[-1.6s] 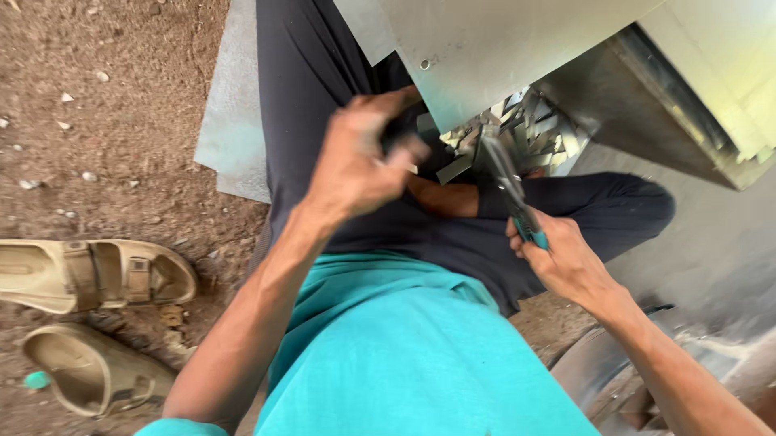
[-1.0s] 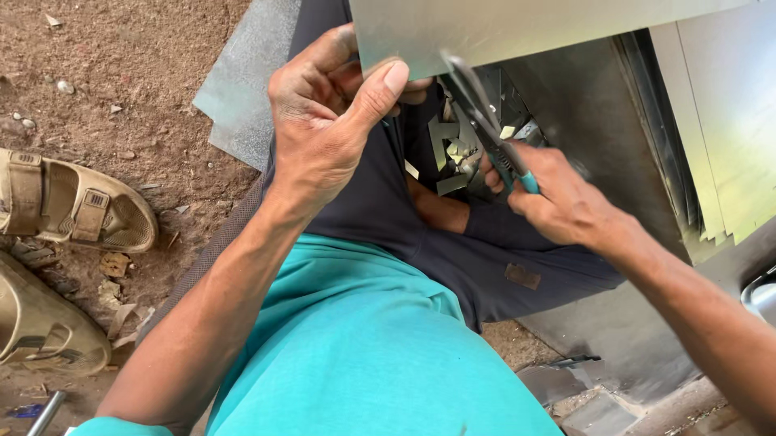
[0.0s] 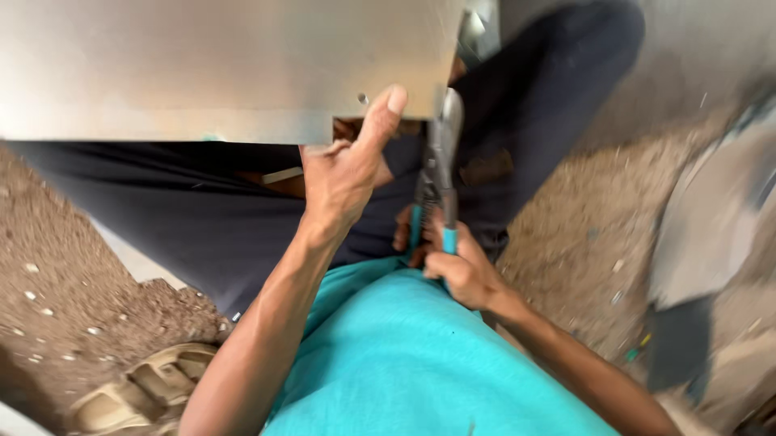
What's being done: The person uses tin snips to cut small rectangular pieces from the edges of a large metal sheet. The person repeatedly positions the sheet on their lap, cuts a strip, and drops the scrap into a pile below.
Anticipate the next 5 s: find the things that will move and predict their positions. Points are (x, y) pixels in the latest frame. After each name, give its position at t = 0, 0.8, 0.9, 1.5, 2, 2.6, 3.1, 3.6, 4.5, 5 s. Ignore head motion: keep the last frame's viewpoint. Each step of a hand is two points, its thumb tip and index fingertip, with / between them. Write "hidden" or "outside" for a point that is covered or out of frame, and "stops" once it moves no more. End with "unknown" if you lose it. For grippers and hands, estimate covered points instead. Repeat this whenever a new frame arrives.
tin snips with teal handles: (439, 182) (419, 159) (421, 156) (351, 177) (323, 74) (288, 52) (274, 104) (247, 118) (274, 162) (263, 155)
large metal sheet with notched corners: (230, 67) (233, 72) (233, 70) (81, 119) (163, 48) (190, 70) (194, 82) (199, 83) (212, 86) (207, 73)
left hand: (395, 104)/(390, 102) (403, 106)/(393, 94) (401, 104)/(394, 98) (131, 178)/(121, 173) (145, 130)/(144, 107) (131, 132)/(145, 97) (127, 139)/(133, 119) (124, 149)/(128, 134) (137, 157)/(146, 152) (102, 201)/(109, 195)
right hand: (432, 261)/(402, 223) (400, 230)/(386, 219) (400, 229)/(385, 214) (416, 199)/(411, 190) (407, 121)/(369, 102) (382, 79)/(356, 75) (357, 169)/(328, 146) (312, 173)/(319, 168) (341, 227)/(324, 204) (338, 201)/(317, 182)

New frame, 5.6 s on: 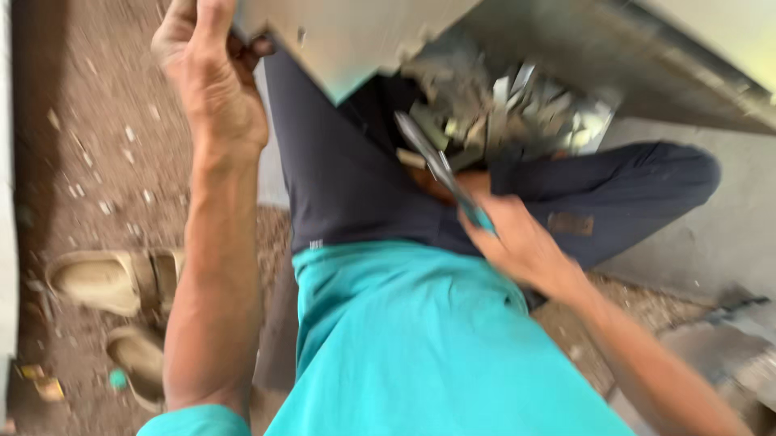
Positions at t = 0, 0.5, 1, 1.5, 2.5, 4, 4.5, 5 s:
tin snips with teal handles: (445, 176) (477, 262) (484, 264) stops
large metal sheet with notched corners: (352, 31) outside outside outside hidden hidden hidden hidden
left hand: (231, 7)/(246, 14) (611, 420)/(640, 382) unknown
right hand: (472, 229)/(473, 222) (510, 262)/(513, 249) (481, 224)/(480, 213) (574, 87)/(553, 110) outside outside outside outside

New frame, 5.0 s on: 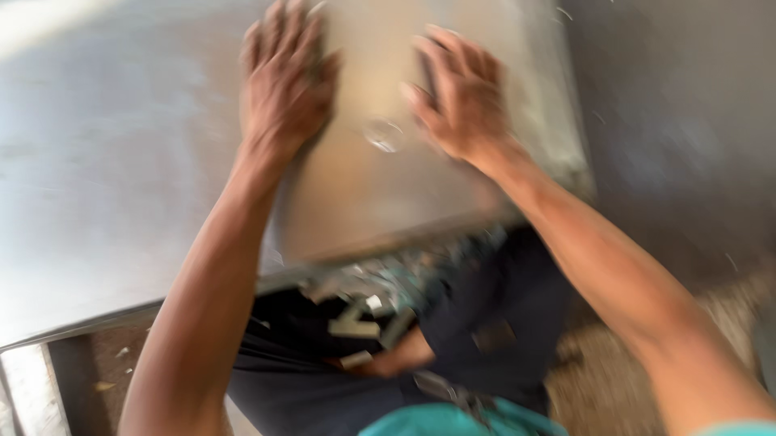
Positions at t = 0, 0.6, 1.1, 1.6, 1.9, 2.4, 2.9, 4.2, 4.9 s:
large metal sheet with embossed ring: (218, 133) (269, 145) (258, 132) (213, 120) (209, 117) (197, 139) (176, 165) (306, 200) (317, 186)
metal sheet with folded edge: hidden (549, 111) (527, 87) (550, 118) (538, 118) (561, 105) (537, 98) (695, 145) (711, 156)
left hand: (346, 42)/outside (390, 240)/(409, 235) (380, 210)/(411, 210) (358, 186)/(370, 200) (345, 191)/(357, 202) (361, 189)/(367, 210) outside/(53, 335) (229, 349)/(249, 367) (207, 324)/(214, 298)
right hand: (390, 81)/(402, 18) (545, 102)/(581, 87) (602, 140)/(605, 142) unknown

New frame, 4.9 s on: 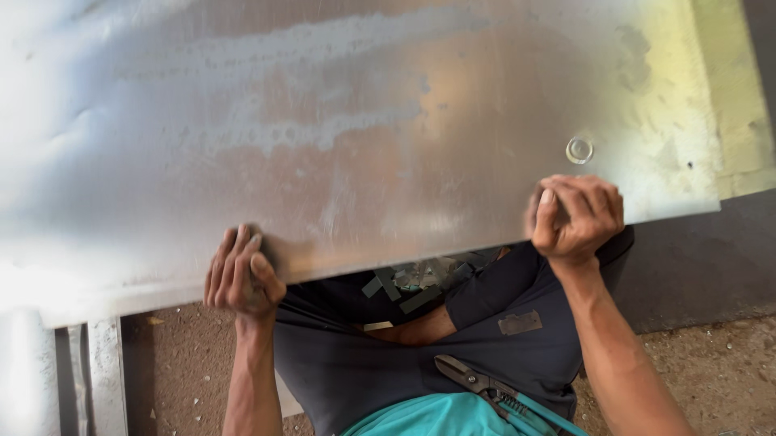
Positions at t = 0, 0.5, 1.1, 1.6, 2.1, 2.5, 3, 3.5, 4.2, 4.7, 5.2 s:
large metal sheet with embossed ring: (358, 136) (352, 107) (381, 157) (391, 192) (400, 213) (406, 224) (408, 221) (408, 229) (403, 226) (446, 233) (412, 230)
metal sheet with folded edge: (737, 103) (727, 58) hidden hidden hidden hidden hidden hidden hidden hidden hidden
small dark notched metal template: (519, 323) (519, 323) (519, 323) (519, 323) (603, 327) (615, 312) (678, 313) (619, 318) hidden hidden (533, 326)
left hand: (250, 241)/(258, 227) (240, 170)/(246, 161) (478, 240)/(485, 188) (458, 261)/(525, 236) (481, 268)/(547, 249) (470, 281)/(543, 262) (474, 290)/(551, 255) (487, 282)/(551, 257) (494, 289)/(551, 258) (578, 368)/(579, 347) (523, 252)/(522, 261)
right hand: (547, 185)/(544, 182) (532, 131)/(530, 123) (507, 242)/(516, 215) (522, 351)/(523, 334) (587, 337)/(591, 330) (606, 325)/(621, 312) (660, 310)/(657, 302) (609, 335)/(620, 328) (576, 293)/(579, 298) (563, 388)/(569, 361) (579, 413)/(577, 377)

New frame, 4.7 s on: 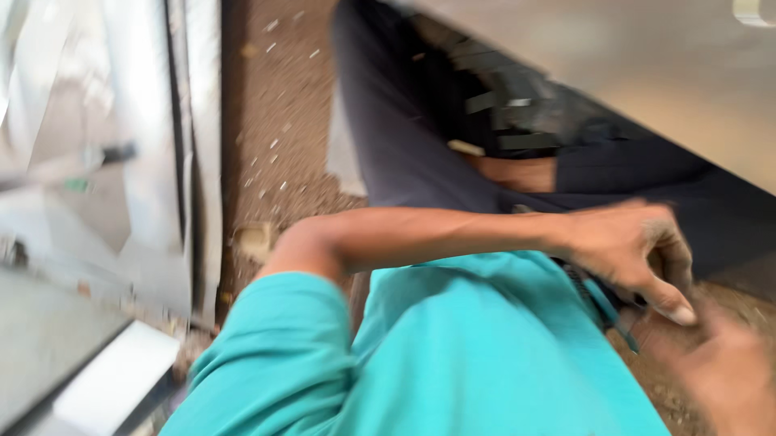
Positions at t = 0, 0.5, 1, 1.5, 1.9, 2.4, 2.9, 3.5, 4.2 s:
tin snips with teal handles: (589, 294) (580, 271) (602, 282) (550, 214) (560, 214) (706, 275) (652, 273) (684, 251) (762, 223)
large metal sheet with embossed ring: (643, 61) (592, 38) (494, 86) (487, 109) (477, 117) (593, 64) (612, 94) (593, 82) (565, 47)
left hand: (703, 297)/(714, 277) (749, 132)/(723, 149) (444, 146)/(450, 137) (496, 195)/(502, 176) (476, 188)/(468, 162) (676, 184)/(676, 188) (696, 193)/(696, 193) (673, 206)/(668, 202) (623, 214)/(623, 196)
right hand: (636, 301)/(663, 283) (627, 325)/(650, 298) (641, 341)/(626, 311) (636, 310)/(611, 274) (629, 295)/(620, 288) (600, 348)/(592, 291) (574, 332)/(571, 287) (596, 300)/(588, 282) (665, 296)/(671, 297)

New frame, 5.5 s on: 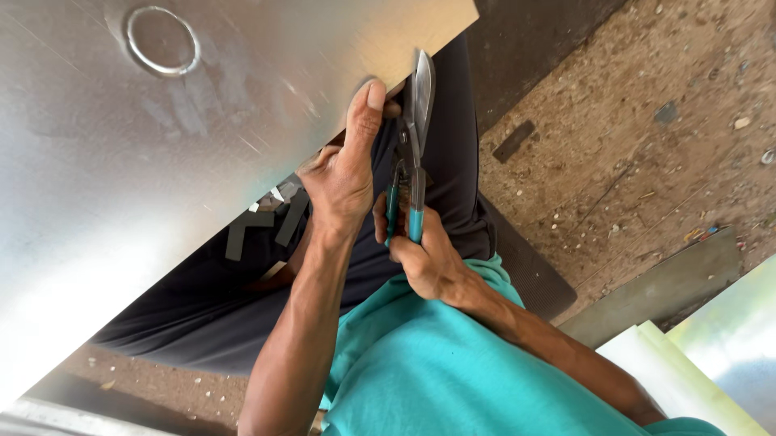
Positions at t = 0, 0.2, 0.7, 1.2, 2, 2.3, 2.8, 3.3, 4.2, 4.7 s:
tin snips with teal handles: (412, 163) (411, 162) (444, 181) (390, 199) (354, 207) (380, 200) (449, 174) (432, 176) (401, 167) (417, 142)
large metal sheet with embossed ring: (170, 133) (171, 133) (177, 160) (195, 239) (191, 238) (192, 240) (138, 271) (204, 193) (173, 231) (154, 238)
left hand: (377, 107)/(379, 91) (378, 105)/(377, 90) (354, 122)/(362, 116) (271, 286)/(244, 265) (270, 289)/(240, 257) (270, 292)/(219, 273) (223, 265)/(221, 236) (359, 145)/(363, 127) (239, 208)/(255, 185) (256, 191)/(259, 171)
right hand: (397, 247)/(379, 228) (398, 245)/(383, 234) (451, 264)/(422, 246) (450, 236)/(433, 214) (411, 228)/(405, 220) (434, 225)/(428, 214) (489, 244)/(459, 227) (450, 256)/(434, 243) (466, 222)/(444, 209) (481, 184)/(472, 181)

